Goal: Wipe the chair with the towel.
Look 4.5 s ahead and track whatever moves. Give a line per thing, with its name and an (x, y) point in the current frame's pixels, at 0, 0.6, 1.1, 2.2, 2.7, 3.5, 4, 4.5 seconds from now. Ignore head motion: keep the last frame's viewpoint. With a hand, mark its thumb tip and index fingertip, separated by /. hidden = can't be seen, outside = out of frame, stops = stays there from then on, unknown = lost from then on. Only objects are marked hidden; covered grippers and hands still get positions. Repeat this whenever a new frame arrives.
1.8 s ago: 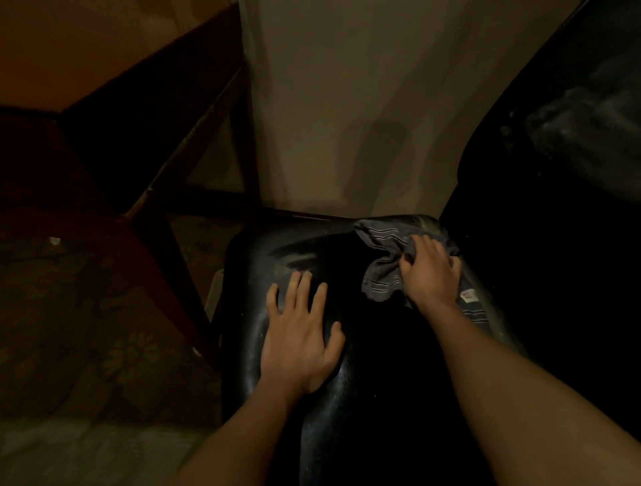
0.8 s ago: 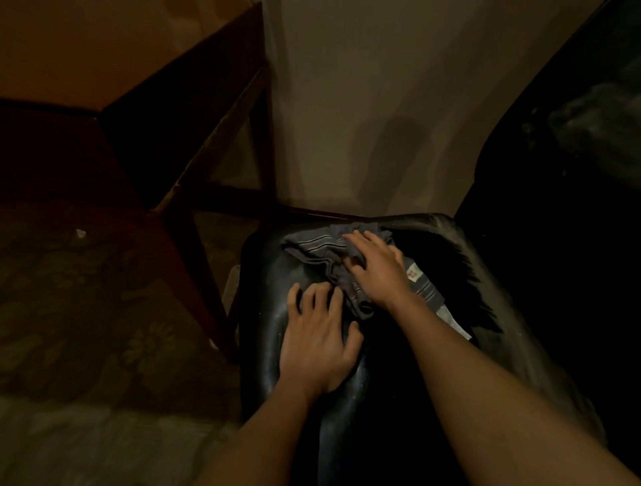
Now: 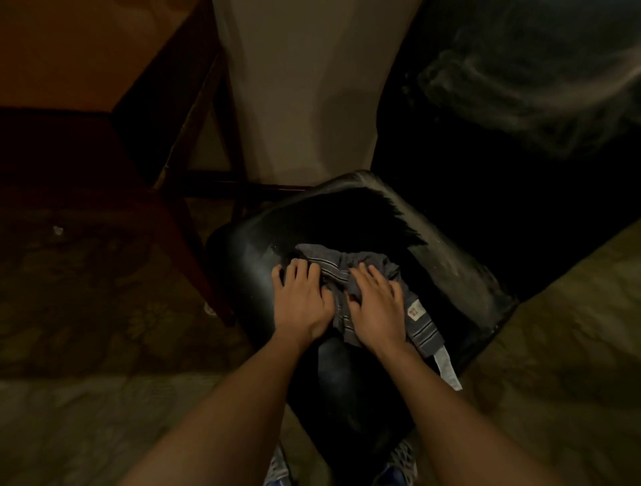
grey striped towel: (363, 293) (371, 351) (358, 362) (287, 310) (285, 257) (284, 267) (298, 339) (369, 366)
black leather swivel chair: (371, 261) (370, 277) (366, 275) (354, 274) (355, 269) (354, 268) (349, 282) (357, 280)
left hand: (327, 285)/(319, 276) (312, 341)/(315, 322) (269, 360)/(252, 350) (265, 346)/(248, 337) (268, 332)/(245, 325) (265, 330)/(244, 323) (221, 356)/(211, 341) (310, 327)/(301, 309)
right hand: (351, 290)/(355, 262) (346, 358)/(346, 321) (340, 387)/(330, 342) (266, 318)/(251, 287) (276, 254)/(272, 228) (285, 270)/(276, 242) (287, 378)/(264, 339) (348, 415)/(324, 380)

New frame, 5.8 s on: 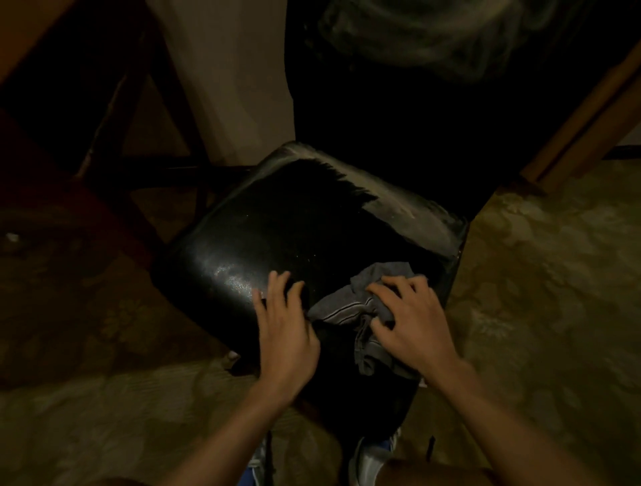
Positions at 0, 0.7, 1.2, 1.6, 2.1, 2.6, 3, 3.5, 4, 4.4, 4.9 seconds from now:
grey striped towel: (373, 309) (322, 257) (358, 274) (360, 280) (333, 295) (354, 290) (412, 283) (432, 267) (390, 283) (410, 251) (404, 245)
black leather swivel chair: (330, 251) (330, 246) (328, 246) (327, 244) (327, 253) (324, 254) (315, 255) (320, 252) (322, 255) (328, 253) (331, 257)
left hand: (300, 316)/(298, 282) (309, 294)/(269, 258) (306, 293)/(273, 258) (332, 295)/(320, 267) (306, 305)/(299, 275) (333, 299)/(333, 285) (375, 305)/(348, 274) (378, 311)/(350, 280) (366, 315)/(341, 290) (366, 313)/(343, 284) (361, 313)/(341, 284)
right hand: (374, 317)/(373, 289) (308, 248)/(314, 219) (362, 283)/(362, 245) (356, 290)/(362, 255) (321, 321)/(332, 280) (352, 309)/(359, 279) (414, 299)/(427, 266) (427, 282)/(443, 255) (372, 299)/(370, 258) (408, 259)/(417, 228) (404, 251)/(410, 223)

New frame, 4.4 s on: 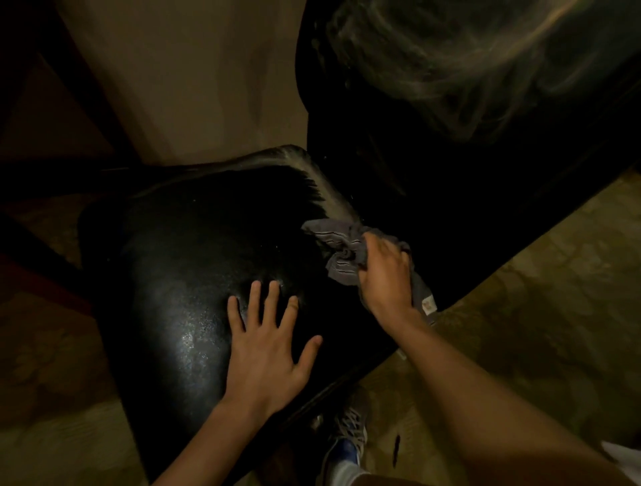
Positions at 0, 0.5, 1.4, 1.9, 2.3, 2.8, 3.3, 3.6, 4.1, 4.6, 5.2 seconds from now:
grey striped towel: (363, 259) (356, 252) (350, 250) (326, 209) (316, 191) (315, 190) (312, 190) (307, 187) (292, 166) (267, 158) (206, 182)
black leather swivel chair: (275, 266) (278, 270) (272, 264) (268, 260) (268, 253) stops
left hand: (316, 337)/(291, 302) (311, 337)/(289, 304) (336, 308)/(324, 267) (338, 315)/(326, 279) (340, 312)/(326, 275) (340, 308)/(328, 274) (277, 252)/(277, 235) (202, 219)/(200, 207) (172, 236)/(187, 223) (178, 233)/(185, 221) (182, 233)/(185, 219)
right hand: (361, 268)/(368, 234) (356, 259)/(361, 229) (347, 264)/(355, 229) (329, 216)/(333, 187) (320, 200)/(321, 175) (318, 199)/(320, 177) (315, 200)/(315, 174) (313, 196)/(313, 170) (296, 170)/(305, 158) (272, 160)/(275, 148) (200, 187)/(188, 165)

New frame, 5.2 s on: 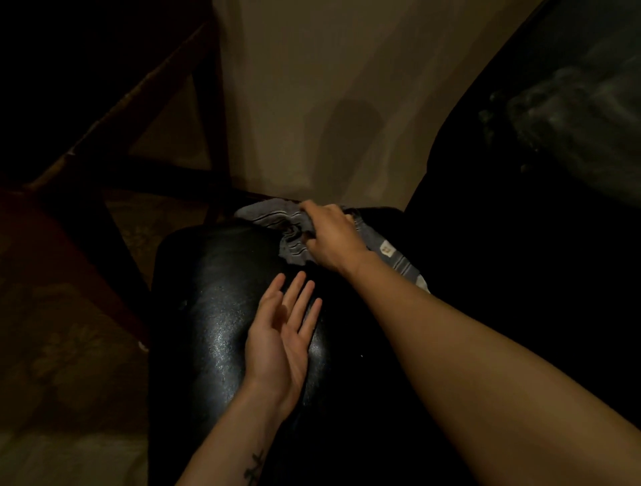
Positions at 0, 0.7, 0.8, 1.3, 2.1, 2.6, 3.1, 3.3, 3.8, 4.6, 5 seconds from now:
grey striped towel: (312, 233) (247, 251) (256, 248) (353, 246) (359, 436) outside hidden hidden hidden hidden hidden
left hand: (284, 292)/(288, 273) (288, 299)/(300, 282) (288, 296)/(306, 281) (283, 290)/(303, 275) (333, 453)/(325, 359) outside unknown
right hand: (306, 237)/(300, 209) (231, 252)/(207, 224) (247, 242)/(226, 214) (358, 248)/(349, 222) (343, 438)/(351, 385) outside unknown

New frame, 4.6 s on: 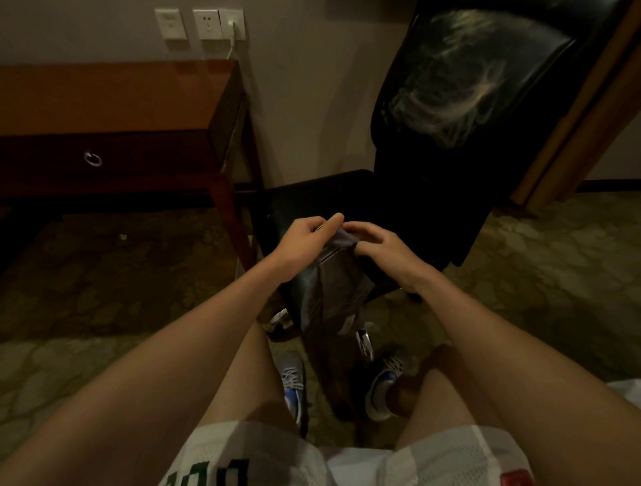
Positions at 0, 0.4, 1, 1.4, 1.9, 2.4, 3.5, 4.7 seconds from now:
grey striped towel: (334, 281) (341, 274) (325, 272) (339, 268) (332, 275) (336, 272) (359, 296) (431, 245)
black leather swivel chair: (359, 215) (359, 215) (359, 215) (359, 215) (359, 215) (359, 215) (359, 215) (365, 228)
left hand: (340, 216)/(342, 234) (337, 243)/(331, 237) (322, 210)/(319, 224) (312, 218)/(319, 217) (304, 236)/(291, 230) (326, 271)/(312, 249) (347, 300)/(351, 278) (400, 266)/(408, 253)
right hand: (351, 249)/(342, 223) (357, 236)/(347, 234) (359, 258)/(353, 263) (375, 236)/(372, 240) (366, 249)/(374, 235) (324, 284)/(333, 252) (379, 284)/(373, 283) (422, 248)/(424, 247)

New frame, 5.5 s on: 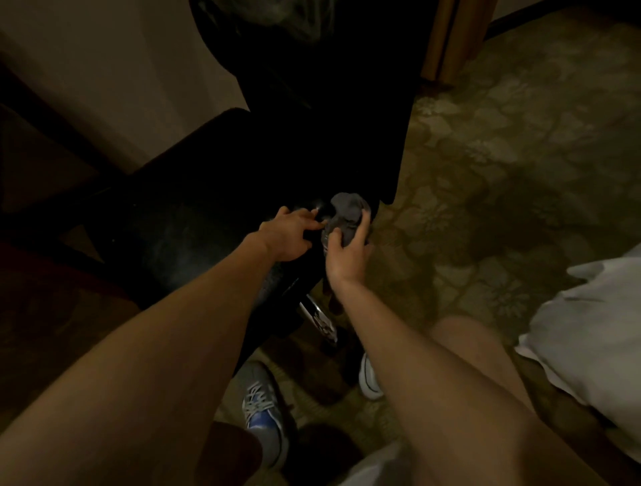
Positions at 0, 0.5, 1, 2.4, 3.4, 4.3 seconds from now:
grey striped towel: (347, 220) (314, 268) (322, 264) (352, 271) (309, 257) (283, 278)
black leather swivel chair: (255, 200) (264, 198) (253, 211) (235, 205) stops
left hand: (310, 241)/(322, 219) (302, 246)/(320, 223) (234, 314)/(240, 267) (315, 278)/(318, 238) (271, 280)/(263, 247) (223, 307)/(227, 269)
right hand: (338, 230)/(364, 210) (297, 279)/(328, 263) (318, 263)/(346, 245) (341, 282)/(370, 264) (302, 265)/(319, 240) (278, 287)/(295, 261)

